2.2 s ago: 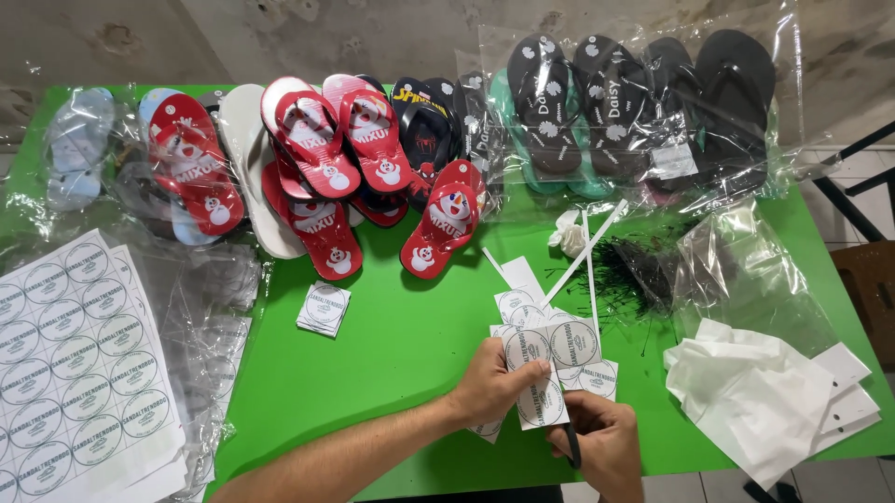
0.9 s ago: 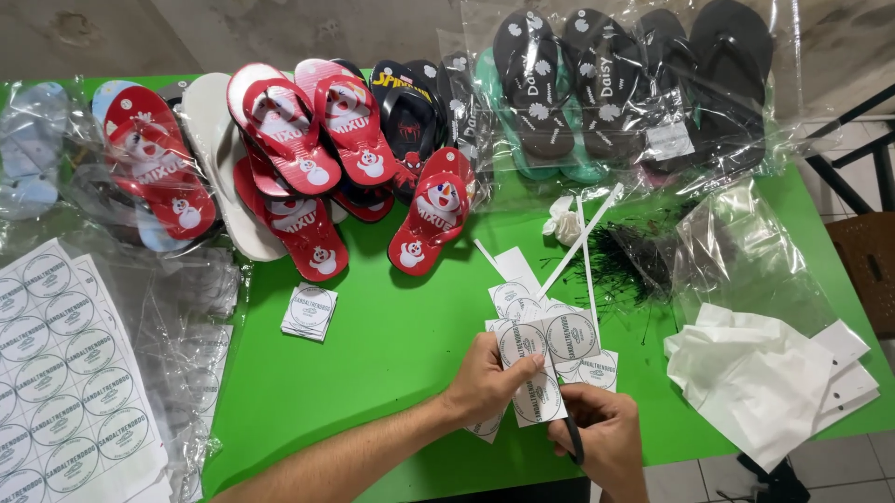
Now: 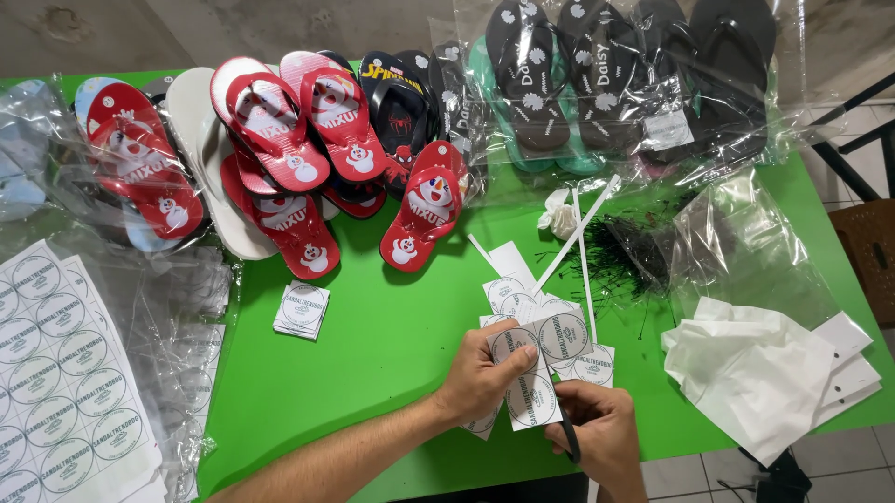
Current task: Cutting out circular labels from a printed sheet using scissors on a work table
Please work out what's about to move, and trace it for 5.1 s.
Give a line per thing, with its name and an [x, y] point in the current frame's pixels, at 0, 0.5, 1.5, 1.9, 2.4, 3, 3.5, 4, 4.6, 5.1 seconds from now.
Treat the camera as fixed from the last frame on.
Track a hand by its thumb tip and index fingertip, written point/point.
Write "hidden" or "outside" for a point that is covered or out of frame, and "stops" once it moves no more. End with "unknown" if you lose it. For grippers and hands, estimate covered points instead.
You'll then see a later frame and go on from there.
printed label sheet piece: [526, 372] [525, 373] [527, 381] [527, 382] [528, 384] [529, 386] [528, 388] stops
left hand: [535, 348]/[523, 365] [536, 348]/[526, 366] [541, 354]/[542, 365] [541, 356]/[544, 365] [542, 357]/[553, 358] [543, 360]/[553, 359] [543, 363]/[550, 369] [545, 364]/[550, 372] stops

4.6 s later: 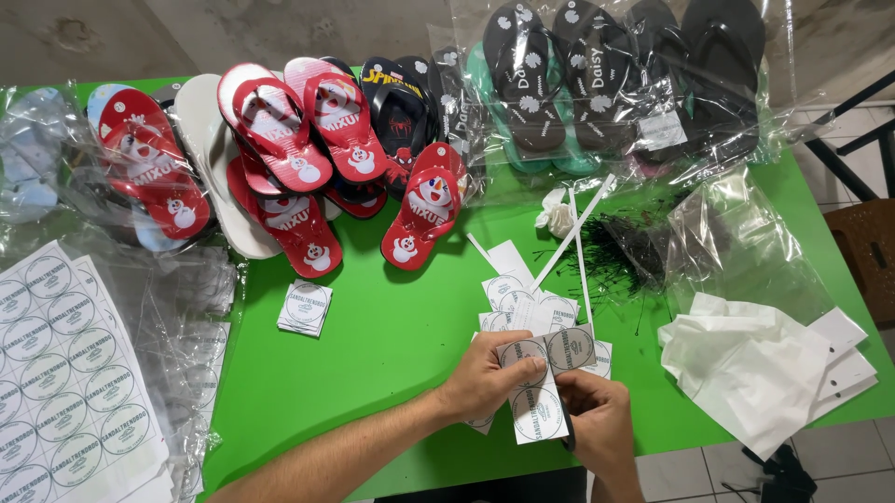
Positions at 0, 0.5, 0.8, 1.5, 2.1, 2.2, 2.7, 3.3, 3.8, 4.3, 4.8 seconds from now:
black-handled scissors: [566, 418] [566, 418] [566, 415] [564, 406] [596, 389] [594, 391] [598, 391] [606, 397] [572, 396] [560, 404] [555, 404]
printed label sheet piece: [531, 384] [531, 386] [531, 386] [530, 385] [530, 347] [533, 348] [520, 327] stops
left hand: [546, 361]/[551, 369] [547, 361]/[555, 364] [547, 362]/[552, 369] [545, 361]/[533, 377] [532, 342]/[527, 335] [534, 344]/[528, 338] [520, 329]/[504, 317] [517, 335]/[502, 325] [519, 329]/[499, 317] [522, 334]/[502, 322] [512, 323]/[505, 321]
right hand: [532, 408]/[539, 384] [531, 409]/[538, 385] [533, 408]/[540, 386] [533, 402]/[538, 378] [572, 384]/[579, 368] [561, 384]/[577, 371] [569, 387]/[586, 366] [569, 394]/[583, 371] [542, 407]/[547, 376] [525, 413]/[542, 403] [519, 413]/[537, 409]

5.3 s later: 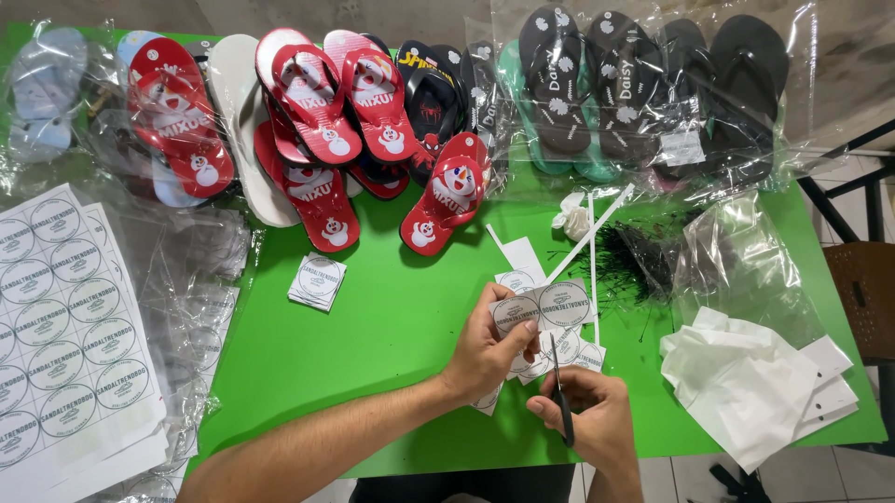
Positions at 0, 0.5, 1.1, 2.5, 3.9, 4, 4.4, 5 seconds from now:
left hand: [533, 324]/[519, 314] [547, 342]/[526, 322] [546, 343]/[526, 325] stops

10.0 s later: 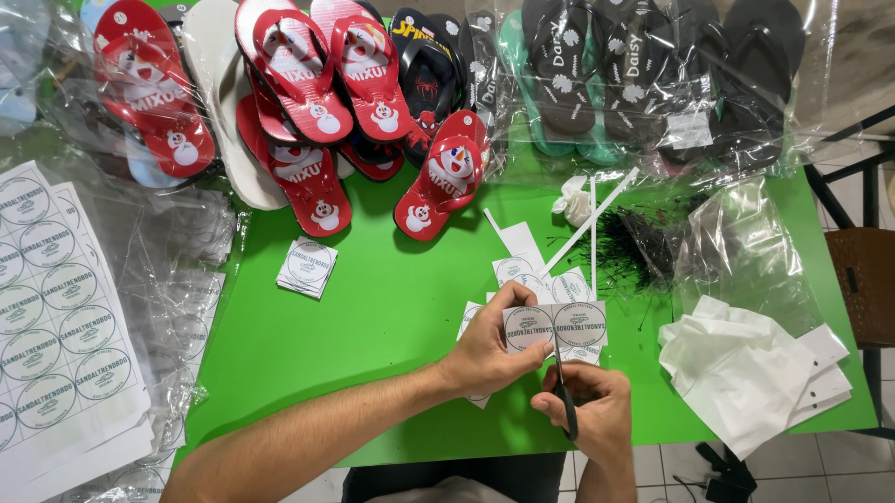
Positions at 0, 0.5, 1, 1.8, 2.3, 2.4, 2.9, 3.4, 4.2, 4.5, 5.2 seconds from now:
left hand: [549, 345]/[532, 317] [550, 347]/[532, 319] [551, 349]/[532, 321] [552, 352]/[535, 323] [554, 355]/[538, 324] [554, 355]/[539, 326] [554, 355]/[539, 326] [553, 356]/[540, 327] [552, 359]/[541, 330] stops

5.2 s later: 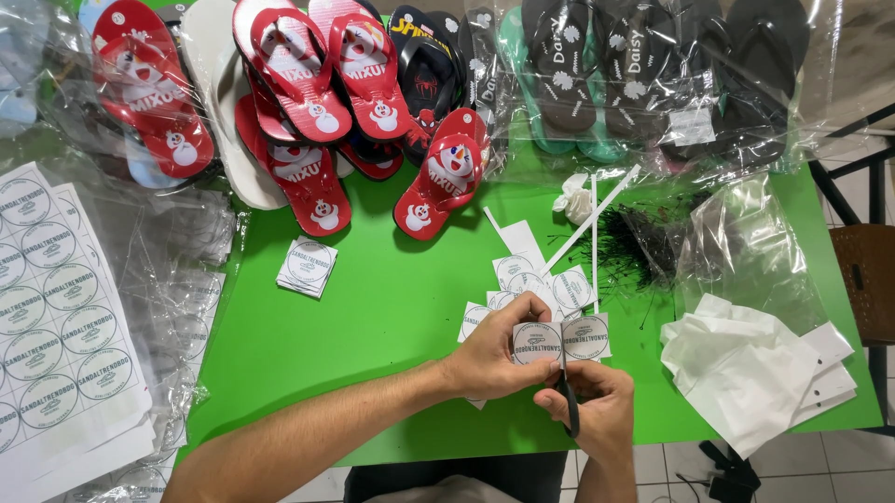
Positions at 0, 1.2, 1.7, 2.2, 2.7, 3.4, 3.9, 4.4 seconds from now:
black-handled scissors: [566, 387] [607, 380] [644, 401] [646, 358] [633, 334] [622, 332] [655, 357] [613, 355]
printed label sheet piece: [545, 342] [530, 330] [535, 335] [542, 347] stops
cut square label with round logo: hidden [621, 340] [621, 340] [621, 340] [612, 327] [602, 315] [615, 317] [587, 344]
left hand: [557, 364]/[545, 332] [548, 341]/[538, 326] [546, 344]/[545, 338] [547, 358]/[566, 315] [522, 344]/[548, 332] [527, 326]/[543, 295] [533, 314]/[543, 320] [522, 343]/[543, 332]
right hand: [537, 397]/[545, 377] [579, 370]/[578, 366] [625, 386]/[615, 385] [609, 341]/[625, 340] [609, 334]/[635, 312] [602, 331]/[624, 313] [640, 334]/[663, 329] [584, 343]/[606, 325]

